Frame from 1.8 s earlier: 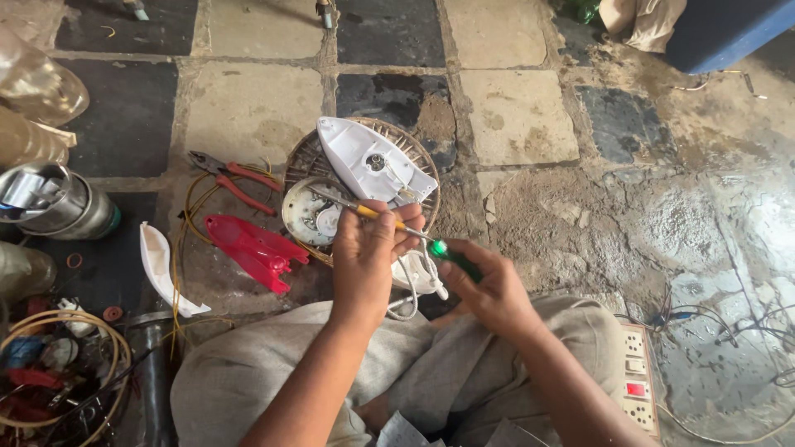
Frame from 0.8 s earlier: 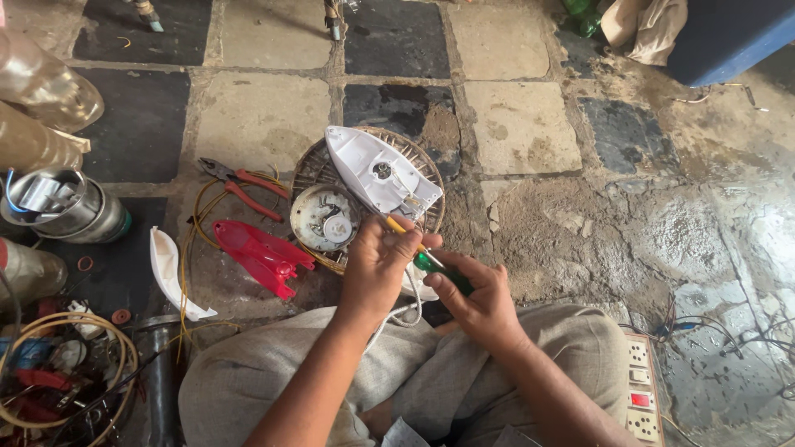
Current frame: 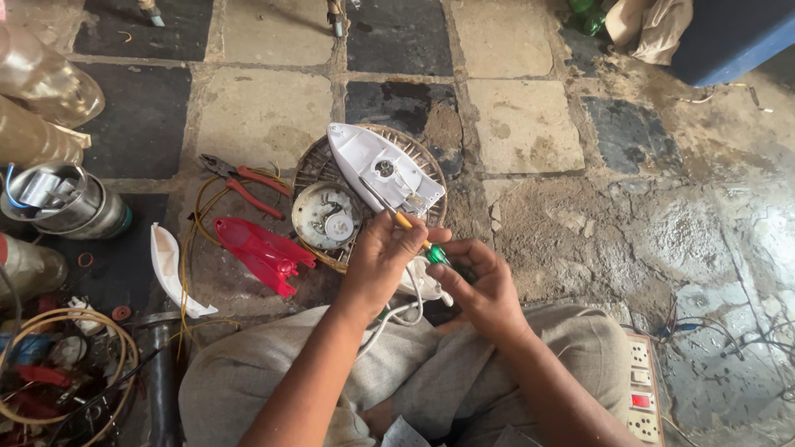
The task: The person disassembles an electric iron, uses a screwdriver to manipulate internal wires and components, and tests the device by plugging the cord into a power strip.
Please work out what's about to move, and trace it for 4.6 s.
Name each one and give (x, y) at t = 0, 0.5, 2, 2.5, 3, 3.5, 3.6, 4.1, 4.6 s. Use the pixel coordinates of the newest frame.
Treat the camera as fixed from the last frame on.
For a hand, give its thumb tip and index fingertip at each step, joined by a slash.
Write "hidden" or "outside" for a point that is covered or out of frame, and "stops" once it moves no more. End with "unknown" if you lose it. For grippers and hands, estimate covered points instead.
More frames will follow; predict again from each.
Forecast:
green-handled screwdriver with yellow sleeve: (420, 237) (414, 247) (459, 155) (452, 160) (466, 190) (475, 193) (485, 190) (518, 199) (531, 266)
white electric iron body: (384, 169) (384, 169) (383, 160) (384, 162) (396, 147) (382, 159) (389, 169) (397, 167) (399, 177)
left hand: (420, 225)/(422, 222) (369, 196)/(391, 211) (438, 216)/(426, 191) (440, 217)/(426, 192) (430, 219)/(431, 199) (415, 184)/(401, 169) (367, 146)/(340, 131) (362, 122)/(341, 124) (379, 138)/(357, 131)
right hand: (433, 269)/(437, 251) (436, 263)/(430, 260) (476, 143)/(495, 83) (463, 149)/(463, 98) (475, 174)/(498, 149) (497, 211)/(487, 197) (503, 206)/(495, 195) (550, 220)/(542, 200) (564, 285)/(556, 278)

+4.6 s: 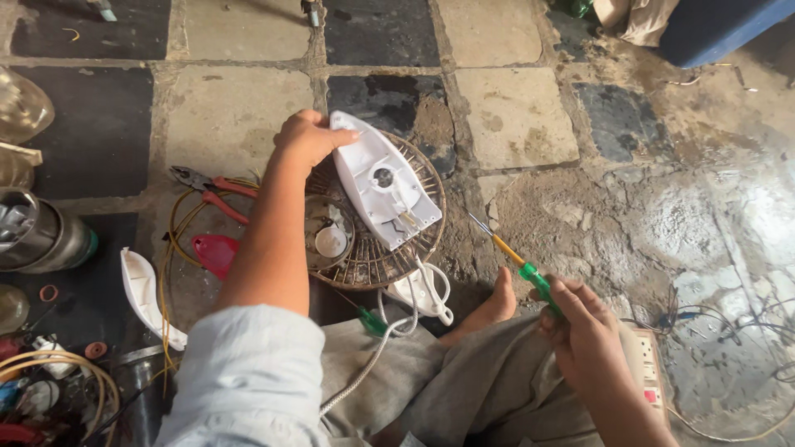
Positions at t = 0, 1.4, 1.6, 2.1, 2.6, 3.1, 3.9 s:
green-handled screwdriver with yellow sleeve: (524, 267) (497, 262) (497, 260) (502, 263) (504, 242) (506, 244) (494, 239)
right hand: (559, 287)/(549, 278) (510, 277)/(505, 251) (510, 276)/(506, 251) (519, 279)/(514, 255) (512, 251)/(504, 234) (509, 235)/(493, 238) (511, 258)/(469, 225)

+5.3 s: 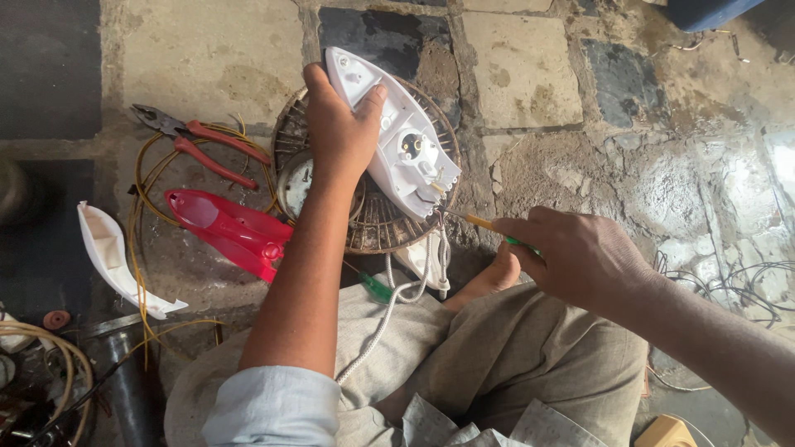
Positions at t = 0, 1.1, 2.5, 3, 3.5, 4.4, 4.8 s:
green-handled screwdriver with yellow sleeve: (499, 232) (508, 233) (485, 238) (473, 233) (437, 335) (403, 372) (403, 372)
white electric iron body: (399, 134) (398, 143) (407, 144) stops
left hand: (378, 88)/(339, 76) (368, 96)/(316, 67) (417, 160)/(386, 133) (368, 162)/(364, 146) (228, 191)/(221, 184) (91, 196)/(103, 195) (171, 165)/(178, 172)
right hand: (505, 246)/(492, 221) (500, 251)/(501, 250) (474, 246)/(470, 240) (462, 250)/(468, 231) (435, 352)/(432, 344) (409, 316)/(405, 325) (464, 247)/(451, 243)

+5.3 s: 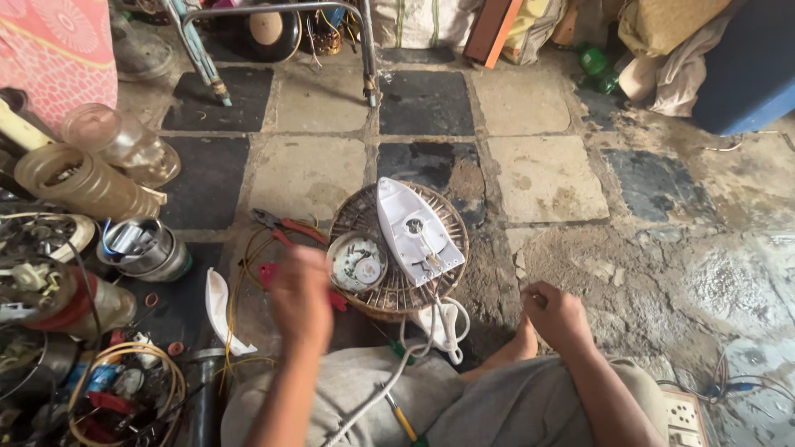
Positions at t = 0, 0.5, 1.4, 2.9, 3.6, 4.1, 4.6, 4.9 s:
white braided power cord with plug: (374, 399) (374, 399) (338, 384) (344, 401) (385, 381) (506, 430) (514, 431) outside
wooden power strip with red indicator: (682, 422) (682, 422) (670, 420) (513, 251) stops
left hand: (309, 249)/(326, 267) outside (309, 406)/(303, 404) (308, 438)/(298, 434) (293, 327)/(291, 320) (457, 436)/(448, 419) (515, 376)/(512, 364) (526, 353)/(532, 345)
right hand: (528, 292)/(526, 285) (531, 285)/(530, 276) outside/(708, 439) (529, 236)/(554, 231) (534, 423)/(530, 405) (569, 280)/(575, 264) (540, 288)/(542, 275) (520, 316)/(514, 299)

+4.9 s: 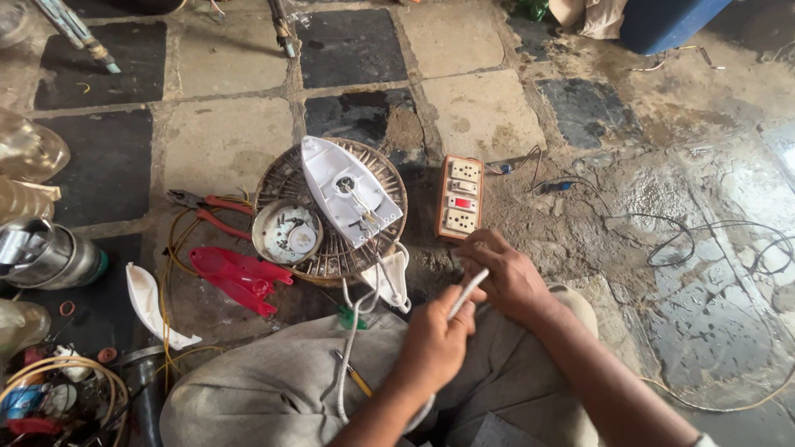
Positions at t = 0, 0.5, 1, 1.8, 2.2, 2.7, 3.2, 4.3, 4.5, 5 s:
white braided power cord with plug: (429, 404) (476, 315) (454, 353) (453, 346) (458, 338) (460, 331) (470, 321) (436, 364) (436, 350) (444, 347)
left hand: (472, 303)/(478, 295) (466, 324)/(466, 304) (434, 361)/(436, 326) (436, 361)/(437, 352) (447, 364)/(442, 359) (448, 354)/(443, 351) (454, 378)/(443, 373) (388, 370)/(374, 357) (388, 361)/(371, 352) (377, 345)/(364, 335)
right hand: (466, 268)/(459, 252) (478, 270)/(462, 274) (466, 226)/(464, 203) (460, 235)/(446, 220) (460, 234)/(452, 220) (465, 229)/(457, 208) (473, 229)/(468, 223) (455, 230)/(458, 217) (459, 228)/(467, 214) (476, 238)/(480, 231)

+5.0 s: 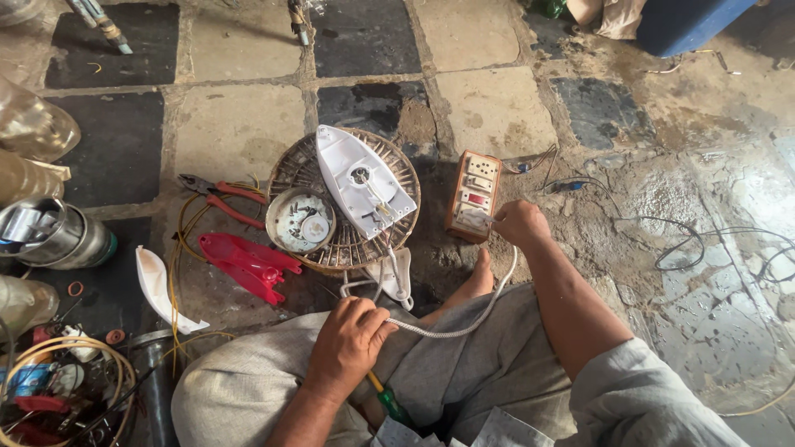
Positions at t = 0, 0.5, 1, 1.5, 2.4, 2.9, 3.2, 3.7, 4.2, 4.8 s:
white braided power cord with plug: (460, 333) (464, 333) (439, 335) (414, 314) (440, 317) (433, 319) (436, 320) (436, 321) (436, 321) (445, 320)
left hand: (398, 328)/(385, 317) (399, 327)/(387, 315) (393, 327)/(387, 314) (366, 311)/(356, 303) (397, 316)/(383, 312) stops
right hand: (493, 227)/(498, 221) (512, 209)/(511, 160) (489, 212)/(486, 188) (466, 249)/(465, 224) (491, 214)/(487, 191) (480, 216)/(485, 197) (477, 215)/(477, 199) (475, 213)/(478, 202) (477, 210)/(478, 202) (502, 189)/(508, 184)

